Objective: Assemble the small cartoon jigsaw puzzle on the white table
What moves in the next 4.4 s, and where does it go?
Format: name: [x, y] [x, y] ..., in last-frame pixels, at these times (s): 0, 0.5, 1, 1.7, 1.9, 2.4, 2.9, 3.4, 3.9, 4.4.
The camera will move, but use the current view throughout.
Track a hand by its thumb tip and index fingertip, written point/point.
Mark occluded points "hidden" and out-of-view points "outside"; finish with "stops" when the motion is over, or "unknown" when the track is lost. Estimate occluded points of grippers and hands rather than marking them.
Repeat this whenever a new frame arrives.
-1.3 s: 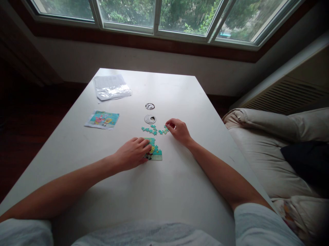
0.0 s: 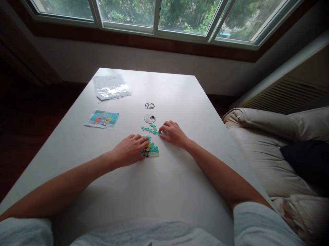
turquoise jigsaw piece: [155, 132] [155, 132] [157, 133] [158, 136] [156, 139] [154, 142] [155, 142] [155, 142] hidden hidden
right hand: [160, 135]/[160, 133] [161, 132]/[157, 131] [157, 135]/[156, 133] [157, 136]/[158, 135] [156, 139]/[158, 139] [155, 143]/[155, 143] [155, 142]/[155, 142] [154, 141]/[157, 141] [159, 132]/[160, 134] [156, 136]/[154, 134]

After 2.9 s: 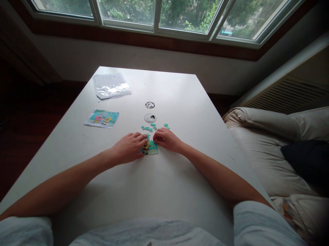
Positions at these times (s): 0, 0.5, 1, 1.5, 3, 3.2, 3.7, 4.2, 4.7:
turquoise jigsaw piece: [151, 130] [151, 130] [151, 130] [154, 134] [154, 133] [154, 134] [154, 134] [154, 135] [153, 136]
right hand: [155, 141]/[155, 142] [154, 140]/[157, 141] [159, 132]/[160, 133] [156, 135]/[154, 133] [156, 133]/[153, 132] [158, 133]/[154, 135] [156, 134]/[153, 132] [155, 137]/[155, 134] [156, 135]/[153, 135]

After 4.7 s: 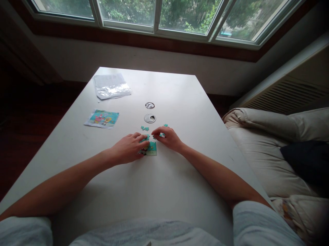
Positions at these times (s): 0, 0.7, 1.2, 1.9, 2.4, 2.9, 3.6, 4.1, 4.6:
turquoise jigsaw piece: hidden hidden hidden [159, 134] [157, 140] [152, 140] [152, 141] [153, 141] hidden
right hand: [156, 136]/[153, 135] [153, 138]/[152, 138] [153, 138]/[153, 138] [161, 136]/[161, 134] [159, 139]/[159, 139] [155, 139]/[154, 140] [154, 140]/[154, 140] [154, 140]/[154, 141] [163, 128]/[163, 130]

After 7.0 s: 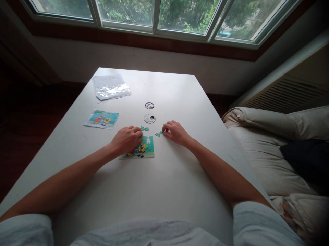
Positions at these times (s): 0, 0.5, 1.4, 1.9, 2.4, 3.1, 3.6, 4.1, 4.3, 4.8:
turquoise jigsaw piece: [158, 135] [158, 135] [151, 143] [151, 143] [151, 143] hidden hidden hidden hidden hidden
left hand: [141, 139]/[142, 136] [142, 143]/[143, 137] [145, 147]/[145, 137] [145, 147]/[145, 137] [146, 147]/[145, 137] [140, 130]/[142, 125] [139, 131]/[140, 130] [137, 129]/[141, 127] [140, 129]/[144, 125] [141, 132]/[144, 132]
right hand: [164, 133]/[163, 133] [163, 134]/[162, 133] [153, 142]/[152, 142] [153, 142]/[151, 142] [152, 143]/[151, 141] [160, 135]/[159, 134] [163, 132]/[161, 131] [166, 129]/[163, 129] [165, 129]/[162, 129] [171, 124]/[168, 123]

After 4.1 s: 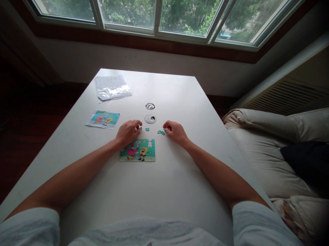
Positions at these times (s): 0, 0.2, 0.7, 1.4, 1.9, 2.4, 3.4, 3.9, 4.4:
turquoise jigsaw piece: [165, 126] [165, 126] [165, 126] [166, 125] [165, 126] [163, 127] [151, 140] stops
left hand: [139, 129]/[142, 127] [142, 129]/[146, 125] [142, 132]/[145, 132] [142, 133]/[144, 132] [143, 133]/[145, 134] [142, 134]/[144, 135] [145, 143]/[143, 140] stops
right hand: [167, 129]/[164, 129] [166, 130]/[163, 129] [171, 124]/[169, 124] [167, 126]/[167, 125] [166, 128]/[165, 127] [165, 128]/[162, 126] [153, 141]/[151, 142] stops

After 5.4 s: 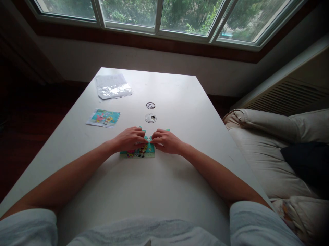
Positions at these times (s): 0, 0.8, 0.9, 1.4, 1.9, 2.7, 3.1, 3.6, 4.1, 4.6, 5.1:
partly assembled cartoon jigsaw puzzle: [138, 147] [137, 146] [137, 146] [137, 146] [137, 146] [137, 146] [137, 146] [139, 146] [145, 144] stops
turquoise jigsaw piece: [159, 131] [159, 131] [159, 131] [159, 131] [159, 131] [151, 135] [149, 136] [154, 131] [156, 133] stops
left hand: [146, 145]/[148, 145] [143, 138]/[145, 138] [140, 131]/[142, 132] [137, 128]/[141, 128] [136, 130]/[136, 128] [145, 131]/[148, 130] [147, 133]/[148, 131] [148, 142]/[147, 144] [153, 154]/[159, 147] stops
right hand: [155, 144]/[151, 146] [164, 125]/[162, 127] [165, 124]/[163, 126] [164, 126]/[162, 127] [164, 126]/[161, 127] [153, 135]/[152, 137] [150, 138]/[150, 138] [156, 133]/[156, 130] [157, 132]/[157, 131] stops

